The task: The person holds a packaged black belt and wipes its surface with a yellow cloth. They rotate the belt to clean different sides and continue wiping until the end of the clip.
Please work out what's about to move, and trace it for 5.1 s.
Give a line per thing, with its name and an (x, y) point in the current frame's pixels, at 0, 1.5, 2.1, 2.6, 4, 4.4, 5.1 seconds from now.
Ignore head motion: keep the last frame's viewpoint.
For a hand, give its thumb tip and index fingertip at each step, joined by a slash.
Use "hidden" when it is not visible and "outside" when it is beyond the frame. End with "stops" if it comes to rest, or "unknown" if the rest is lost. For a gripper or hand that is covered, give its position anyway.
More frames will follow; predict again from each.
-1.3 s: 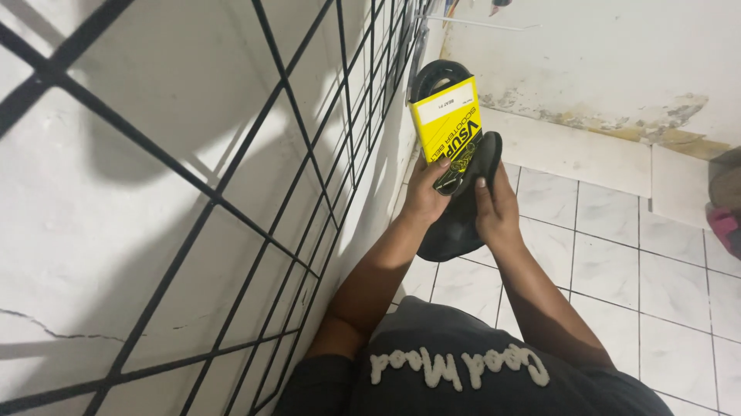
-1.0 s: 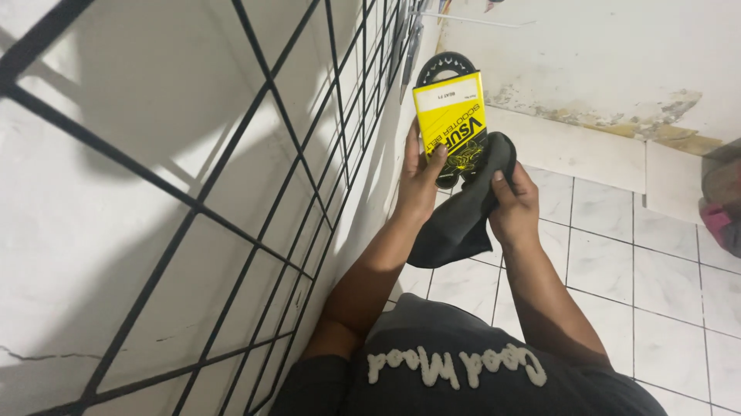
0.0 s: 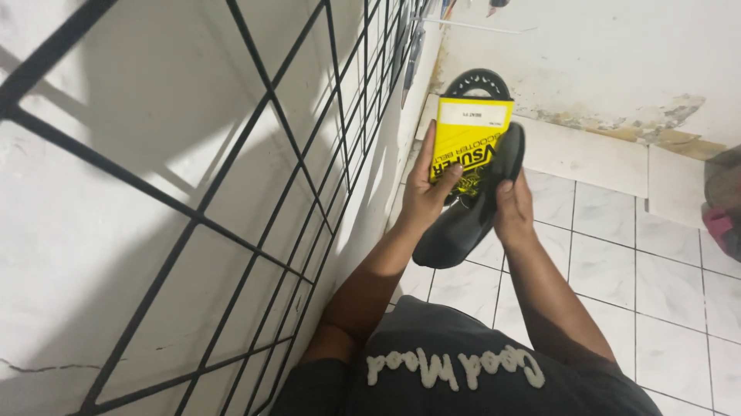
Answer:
black scooter belt in yellow sleeve: (470, 139) (490, 157) (487, 155) (491, 171) (486, 164) (487, 170) (478, 168)
yellow and dark gray cloth: (477, 206) (508, 177) (508, 186) (532, 192) (514, 200) (498, 211) (503, 196)
left hand: (460, 169)/(431, 121) (477, 180)/(458, 133) (473, 182)/(455, 132) (473, 191)/(465, 141) (475, 192)/(459, 146) stops
right hand: (506, 181)/(493, 148) (559, 98)/(534, 139) (542, 121)/(519, 126) (501, 128)/(498, 124) (516, 131)/(521, 94) (510, 139)/(521, 113) (547, 121)/(512, 117)

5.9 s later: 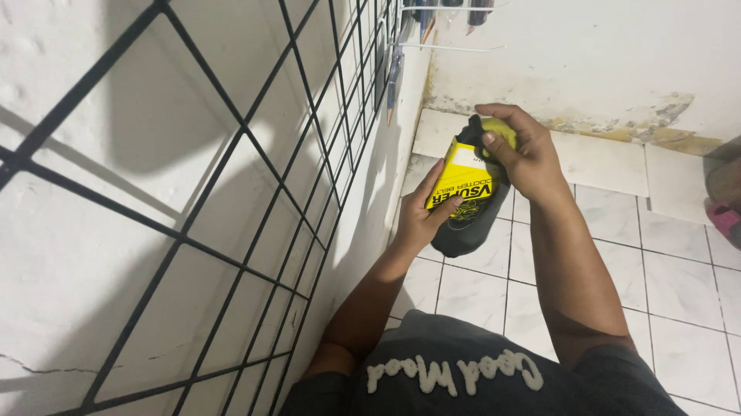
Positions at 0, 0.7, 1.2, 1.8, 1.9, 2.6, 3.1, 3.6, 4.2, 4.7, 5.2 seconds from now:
black scooter belt in yellow sleeve: (464, 179) (457, 172) (457, 171) (459, 170) (460, 166) (451, 164) (448, 163) (448, 160) (446, 153) (425, 167) (422, 173)
yellow and dark gray cloth: (484, 202) (473, 204) (471, 207) (470, 213) (476, 205) (463, 212) (456, 216) (451, 219) (444, 237) (448, 220) (445, 245)
left hand: (460, 201)/(442, 160) (454, 194)/(435, 155) (450, 194)/(431, 154) (453, 196)/(429, 155) (451, 195)/(425, 153) (446, 191)/(418, 151) (442, 189)/(411, 151) (443, 190)/(412, 150) (445, 186)/(408, 150) (445, 186)/(394, 155) (403, 182)/(428, 164)
right hand: (487, 132)/(480, 110) (478, 128)/(471, 112) (501, 121)/(482, 106) (515, 123)/(496, 99) (530, 122)/(511, 99) (499, 134)/(485, 107) (484, 159)/(479, 131) (487, 160)/(486, 127) (465, 199)/(475, 168) (440, 229)/(448, 207) (450, 240)/(443, 238)

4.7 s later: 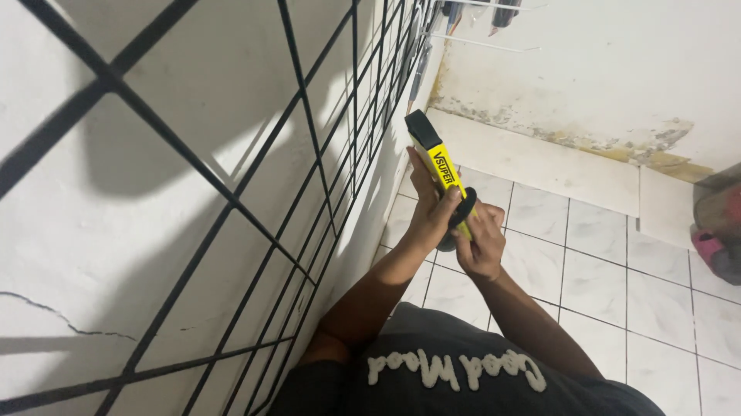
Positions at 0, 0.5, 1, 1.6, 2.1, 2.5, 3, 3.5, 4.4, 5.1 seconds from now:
black scooter belt in yellow sleeve: (442, 165) (436, 171) (428, 176) (430, 167) (434, 170) (434, 169) (432, 172) (429, 172) (436, 169) (442, 164)
yellow and dark gray cloth: (459, 221) (453, 245) (457, 235) (460, 247) (454, 246) (454, 253) (453, 247) (457, 249) (453, 248) (458, 253)
left hand: (462, 186)/(411, 149) (418, 178)/(442, 163) (408, 174)/(433, 163) (406, 173)/(430, 155) (410, 175)/(441, 162) (416, 177)/(442, 165) (417, 181)/(440, 171) (418, 180)/(441, 168) (412, 172)/(448, 168) (421, 172)/(454, 162)
right hand: (450, 229)/(461, 208) (459, 241)/(451, 239) (457, 233)/(453, 229) (478, 220)/(480, 209) (459, 237)/(457, 232) (465, 238)/(473, 232) (465, 239)/(459, 239) (466, 241)/(459, 234) (454, 232)/(453, 225) (467, 232)/(466, 215)

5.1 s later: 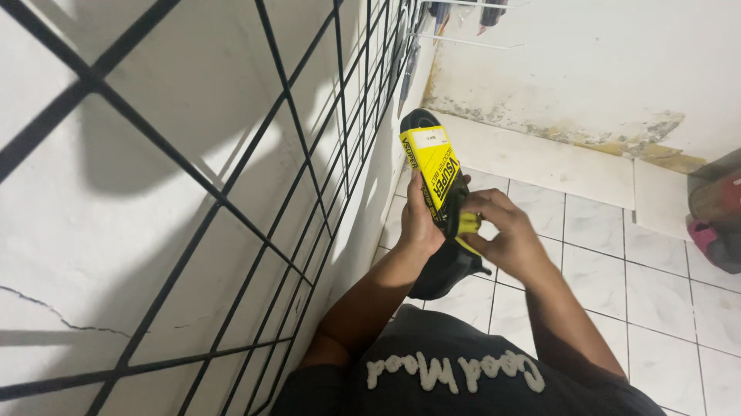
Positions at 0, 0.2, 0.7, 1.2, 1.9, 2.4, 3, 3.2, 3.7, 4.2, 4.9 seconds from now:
black scooter belt in yellow sleeve: (433, 163) (441, 163) (435, 157) (434, 154) (439, 156) (446, 153) (447, 150) (449, 151) (442, 154) stops
yellow and dark gray cloth: (453, 250) (455, 252) (458, 234) (450, 246) (459, 253) (462, 238) (453, 251) (458, 243) (445, 260) (444, 260) (453, 247)
left hand: (413, 172)/(445, 160) (421, 174)/(454, 163) (412, 172)/(447, 150) (404, 164)/(448, 148) (403, 165)/(445, 148) (404, 155)/(456, 142) (402, 150)/(462, 139) (406, 148)/(467, 142) (396, 154)/(456, 141) (397, 155)/(458, 140) (394, 165)/(446, 139)
right hand: (461, 229)/(459, 212) (469, 229)/(464, 214) (475, 219)/(463, 207) (465, 217)/(462, 202) (470, 223)/(468, 208) (478, 221)/(486, 205) (460, 219)/(483, 201) (466, 221)/(482, 212) (468, 216)/(470, 208) (472, 224)/(465, 214) (458, 222)/(481, 202)

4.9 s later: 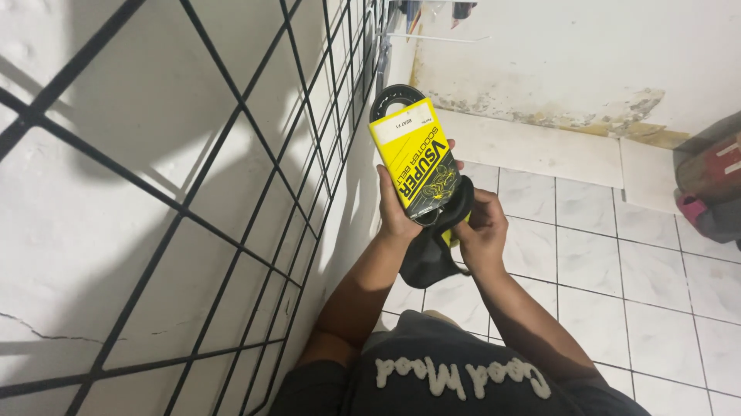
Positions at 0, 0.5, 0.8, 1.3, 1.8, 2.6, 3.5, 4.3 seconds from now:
right hand: (442, 214)/(463, 193) (458, 206)/(464, 205) (458, 206)/(467, 201) (455, 209)/(466, 191) (466, 198)/(467, 204) (444, 215)/(467, 190) (478, 204)/(459, 196) (451, 227)/(469, 197)

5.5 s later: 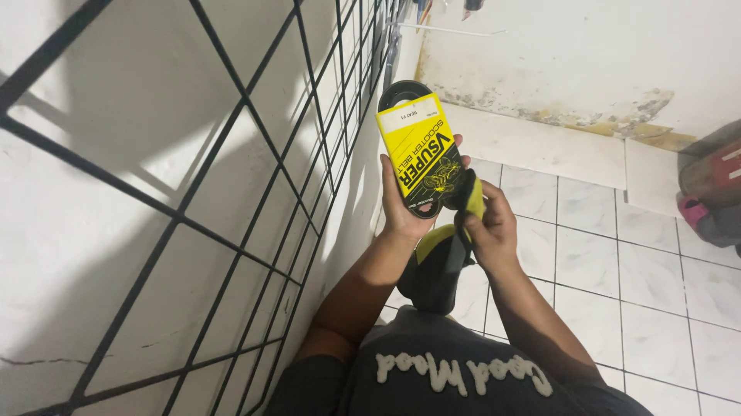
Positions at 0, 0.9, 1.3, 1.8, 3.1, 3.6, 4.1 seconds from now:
black scooter belt in yellow sleeve: (420, 147) (426, 155) (425, 157) (434, 156) (425, 153) stops
left hand: (379, 154)/(427, 129) (388, 161)/(432, 137) (386, 164)/(430, 140) (393, 156)/(445, 140) (383, 153)/(432, 136) stops
right hand: (465, 216)/(470, 178) (475, 210)/(483, 197) (484, 206)/(483, 195) (500, 191)/(492, 196) (468, 204)/(477, 192) (462, 212)/(469, 200) (484, 194)/(476, 193)

